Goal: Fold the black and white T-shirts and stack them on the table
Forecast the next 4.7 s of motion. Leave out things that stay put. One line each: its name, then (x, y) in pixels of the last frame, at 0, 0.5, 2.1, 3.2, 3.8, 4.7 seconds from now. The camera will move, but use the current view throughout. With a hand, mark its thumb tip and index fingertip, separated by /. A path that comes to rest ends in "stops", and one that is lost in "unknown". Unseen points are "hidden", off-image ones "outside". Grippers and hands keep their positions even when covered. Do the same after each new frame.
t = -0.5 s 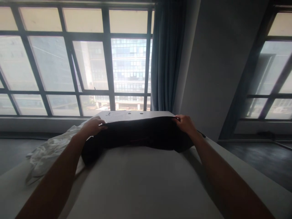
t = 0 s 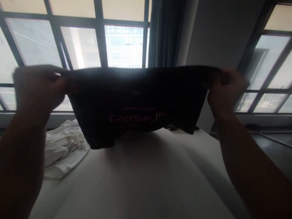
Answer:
black T-shirt with pink lettering: (138, 106) (134, 123) (132, 139) (132, 137) (133, 126) (134, 127)
right hand: (214, 70)/(206, 71) (157, 90)/(164, 77) (147, 119)/(146, 119) unknown

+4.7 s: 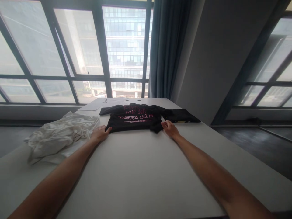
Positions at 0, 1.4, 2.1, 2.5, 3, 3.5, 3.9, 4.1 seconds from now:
black T-shirt with pink lettering: (135, 119) (139, 120) (139, 124) (138, 124) (137, 126) (138, 128) stops
left hand: (111, 127)/(108, 128) (112, 124)/(108, 122) (106, 123)/(100, 128) (110, 135)/(106, 129) (105, 136)/(106, 129) (101, 134)/(97, 136) (106, 137)/(104, 133) (104, 143)/(104, 135)
right hand: (161, 123)/(162, 124) (174, 121)/(174, 116) (177, 119)/(177, 124) (171, 129)/(171, 124) (172, 130)/(170, 127) (177, 123)/(175, 125) (173, 130)/(174, 128) (179, 137)/(172, 133)

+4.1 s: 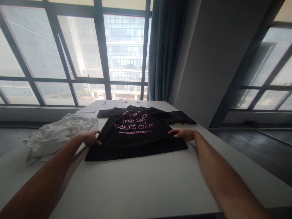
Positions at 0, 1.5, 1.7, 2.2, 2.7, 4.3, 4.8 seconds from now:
black T-shirt with pink lettering: (136, 131) (135, 134) (135, 136) (135, 138) (135, 141) (134, 140) (142, 139)
left hand: (102, 144)/(102, 136) (113, 148)/(115, 150) (110, 155)/(110, 156) (106, 160)/(105, 163) (115, 126)/(113, 128) (113, 104)/(113, 99) (138, 110)/(138, 107)
right hand: (174, 137)/(169, 134) (173, 153)/(171, 152) (173, 152)/(172, 150) (183, 164)/(182, 163) (161, 129)/(162, 128) (146, 120)/(146, 121) (146, 120)/(146, 120)

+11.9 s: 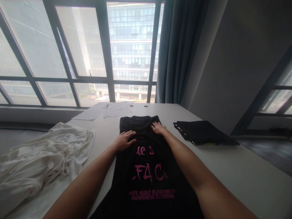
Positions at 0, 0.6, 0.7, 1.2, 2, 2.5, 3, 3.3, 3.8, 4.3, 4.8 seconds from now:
black T-shirt with pink lettering: (147, 165) (147, 166) (147, 166) (146, 166) (145, 166) (147, 164) (146, 164) (146, 163) (146, 163) (143, 151) (146, 150)
left hand: (136, 140)/(137, 133) (135, 140)/(135, 133) (135, 140)/(135, 133) (135, 141)/(135, 133) (135, 141)/(135, 133) (135, 140)/(135, 133) (127, 132)/(128, 131) (126, 136)/(125, 132) (123, 134)/(122, 133) (124, 137)/(124, 136) (125, 139)/(125, 139)
right hand: (151, 125)/(152, 123) (156, 124)/(158, 123) (153, 121)/(155, 120) (144, 123)/(145, 121) (145, 119)/(149, 118) (136, 137)/(136, 128) (137, 135)/(136, 130) (138, 135)/(137, 128) (143, 133)/(137, 131) (144, 125)/(141, 123) (142, 131)/(143, 125)

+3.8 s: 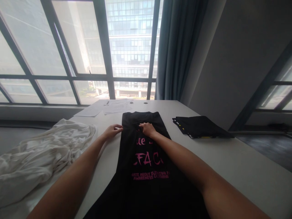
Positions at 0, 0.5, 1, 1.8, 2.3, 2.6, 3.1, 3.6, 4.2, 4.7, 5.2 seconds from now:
black T-shirt with pink lettering: (146, 156) (144, 145) (146, 144) (147, 149) (152, 151) (153, 155) (152, 156) (151, 152) (156, 158) (157, 159) (157, 161)
left hand: (124, 129)/(123, 128) (125, 131)/(125, 131) (126, 133)/(126, 134) (133, 158)/(126, 155) (115, 171)/(120, 160) (129, 169)/(135, 161) (143, 208)/(145, 181) (140, 196)/(138, 194) (149, 212)/(142, 202) outside/(146, 206) (151, 198)/(148, 189)
right hand: (143, 129)/(138, 126) (144, 121)/(141, 119) (142, 126)/(143, 120) (163, 163)/(166, 144) (189, 163)/(183, 154) (180, 162)/(175, 147) (159, 180)/(155, 158) (168, 173)/(162, 164) (176, 161)/(175, 157) (170, 186)/(174, 178) (165, 167)/(167, 163)

